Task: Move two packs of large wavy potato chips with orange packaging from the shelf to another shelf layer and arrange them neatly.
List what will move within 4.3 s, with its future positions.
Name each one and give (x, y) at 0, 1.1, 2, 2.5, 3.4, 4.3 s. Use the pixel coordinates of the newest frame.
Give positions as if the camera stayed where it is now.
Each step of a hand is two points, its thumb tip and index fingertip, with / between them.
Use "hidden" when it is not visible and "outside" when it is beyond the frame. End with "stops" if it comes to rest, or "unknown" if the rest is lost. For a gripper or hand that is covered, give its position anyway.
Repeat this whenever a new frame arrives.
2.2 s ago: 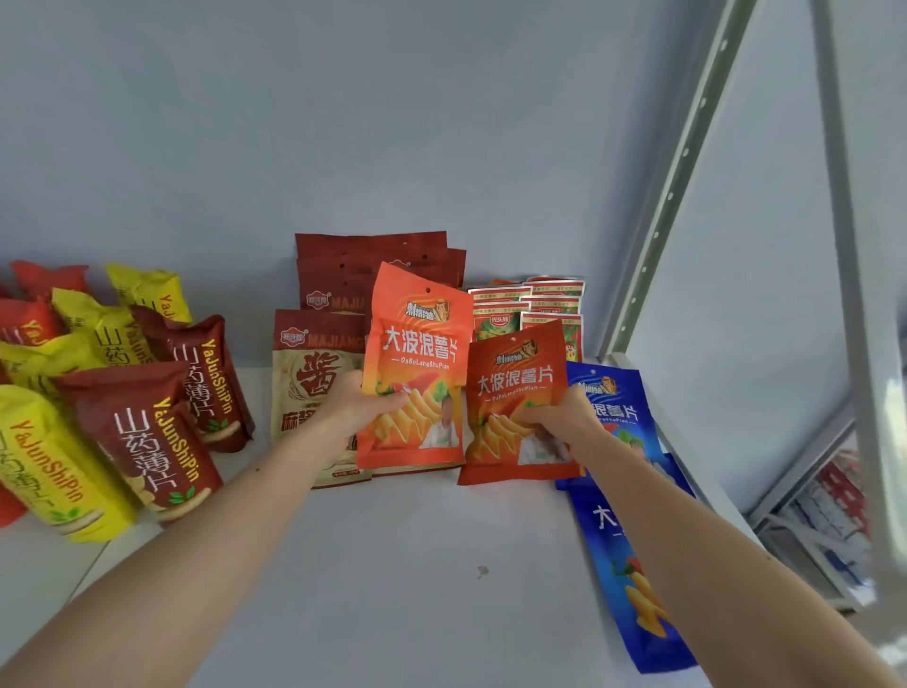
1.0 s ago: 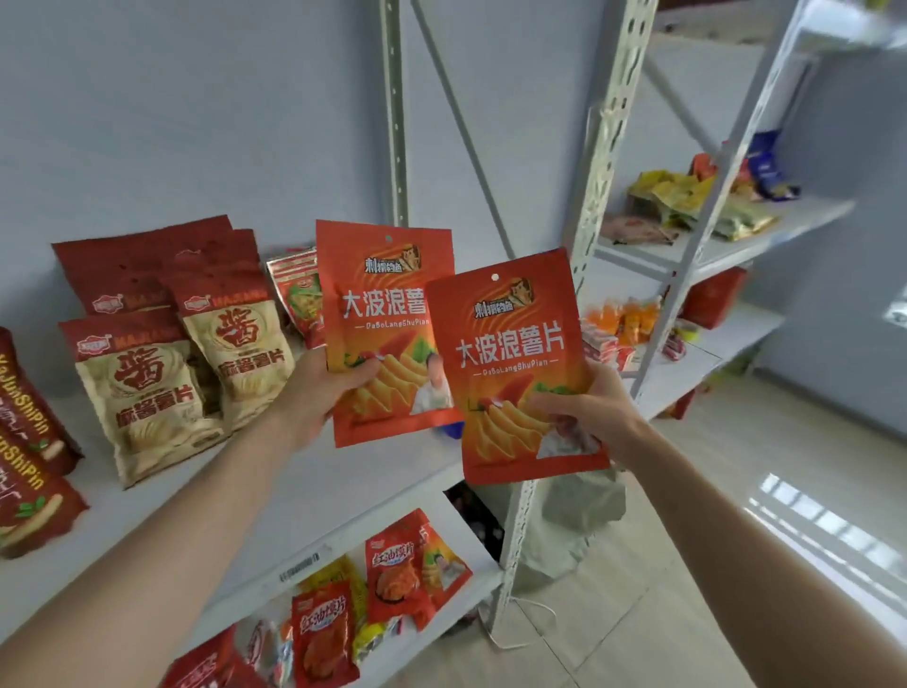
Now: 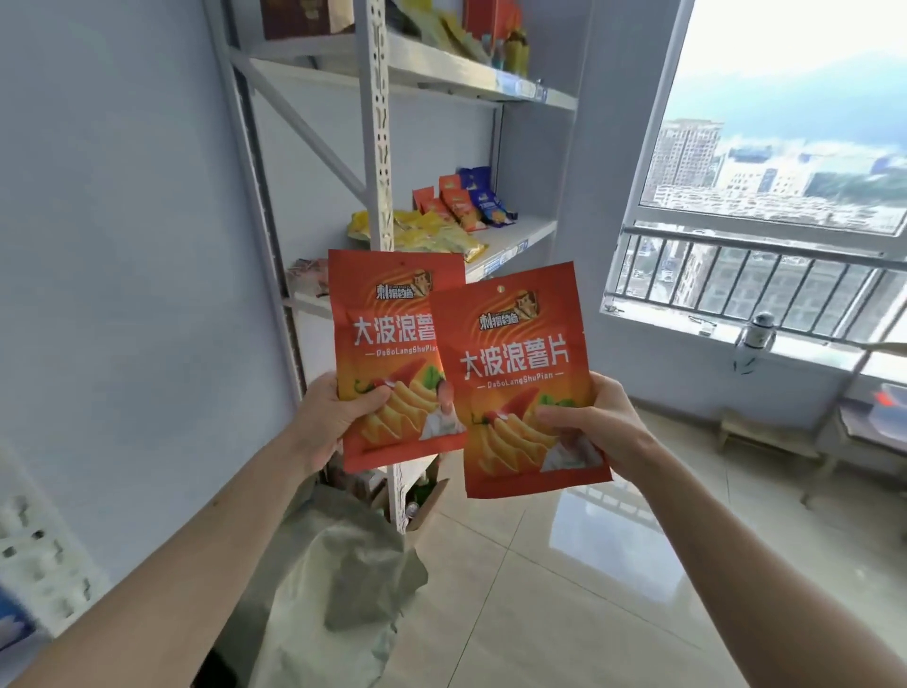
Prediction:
orange wavy potato chip pack: (395, 357) (510, 225) (497, 201) (480, 205) (472, 220) (471, 213)
orange wavy potato chip pack: (519, 380) (564, 228) (533, 195) (513, 195) (489, 209) (491, 203)
left hand: (389, 394)/(390, 379) (505, 243)/(502, 239) (490, 215)/(486, 212) (473, 217)/(467, 215) (464, 233)/(448, 226) (475, 238)/(465, 222)
right hand: (528, 406)/(540, 380) (567, 241)/(571, 233) (534, 206)/(532, 203) (511, 208)/(506, 204) (483, 220)/(480, 218) (489, 230)/(476, 217)

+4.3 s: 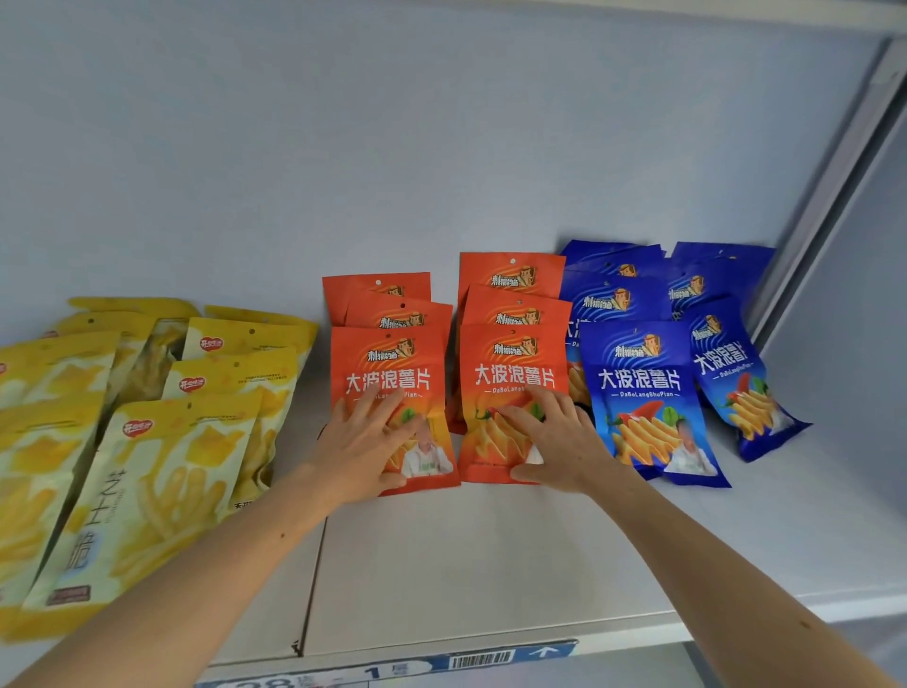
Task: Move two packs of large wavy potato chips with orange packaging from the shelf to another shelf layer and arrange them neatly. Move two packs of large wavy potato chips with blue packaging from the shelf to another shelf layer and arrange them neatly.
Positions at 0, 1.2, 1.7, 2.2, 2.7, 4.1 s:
orange wavy potato chip pack: (390, 407) (362, 397) stops
orange wavy potato chip pack: (513, 401) (489, 407) hidden hidden hidden hidden
left hand: (409, 475)/(422, 407) (80, 528)/(47, 490) outside unknown
right hand: (509, 468)/(502, 401) (163, 489)/(154, 437) outside unknown

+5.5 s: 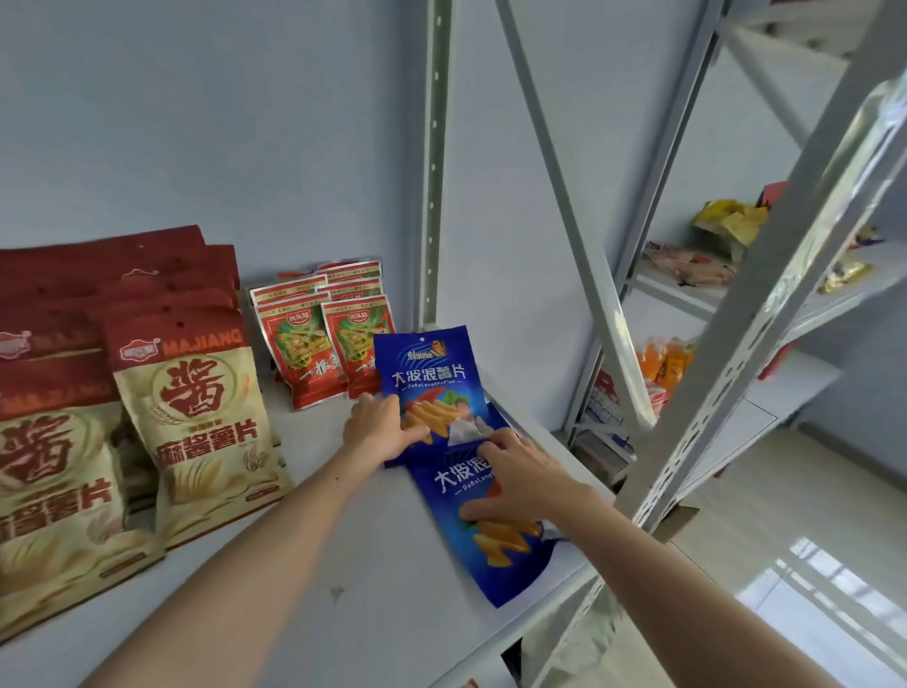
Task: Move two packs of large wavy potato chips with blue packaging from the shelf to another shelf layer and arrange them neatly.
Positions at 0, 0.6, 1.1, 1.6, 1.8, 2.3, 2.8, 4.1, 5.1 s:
blue wavy potato chip pack: (432, 393) (426, 399) (381, 386) (354, 367) (349, 359) (395, 434) (754, 566) outside outside
blue wavy potato chip pack: (486, 511) (482, 516) (477, 518) (464, 517) (469, 522) (578, 653) outside outside outside
left hand: (429, 427)/(393, 405) (431, 423)/(373, 396) (387, 425)/(340, 398) (351, 413)/(332, 394) (353, 403)/(340, 386) (408, 499)/(390, 479) (803, 677)/(753, 612) outside outside
right hand: (456, 511)/(475, 453) (460, 517)/(482, 442) (452, 518)/(498, 449) (453, 522)/(489, 469) (464, 530)/(495, 468) (580, 674)/(600, 610) outside outside outside

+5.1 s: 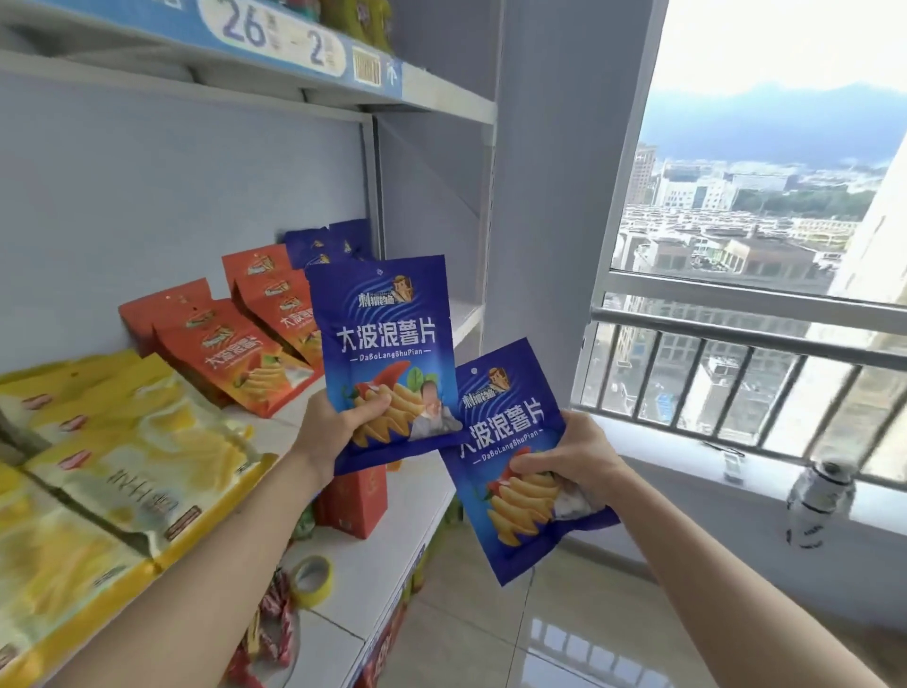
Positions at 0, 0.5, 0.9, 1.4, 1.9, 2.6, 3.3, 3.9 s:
blue wavy potato chip pack: (385, 360) (393, 290) (384, 267) (370, 273) (379, 301) (394, 300) (376, 300) (379, 299)
blue wavy potato chip pack: (519, 457) (482, 337) (457, 298) (429, 278) (417, 288) (412, 293) (407, 286) (410, 285)
left hand: (389, 399)/(385, 388) (400, 308)/(390, 305) (388, 282)/(382, 281) (379, 284)/(369, 284) (388, 309)/(361, 305) (410, 311)/(391, 299) (396, 331)/(378, 298) (399, 330)/(381, 299)
right hand: (506, 468)/(522, 435) (476, 340)/(484, 326) (453, 297)/(459, 288) (431, 281)/(428, 271) (417, 288)/(418, 285) (412, 289)/(408, 276) (424, 310)/(402, 282) (427, 308)/(405, 279)

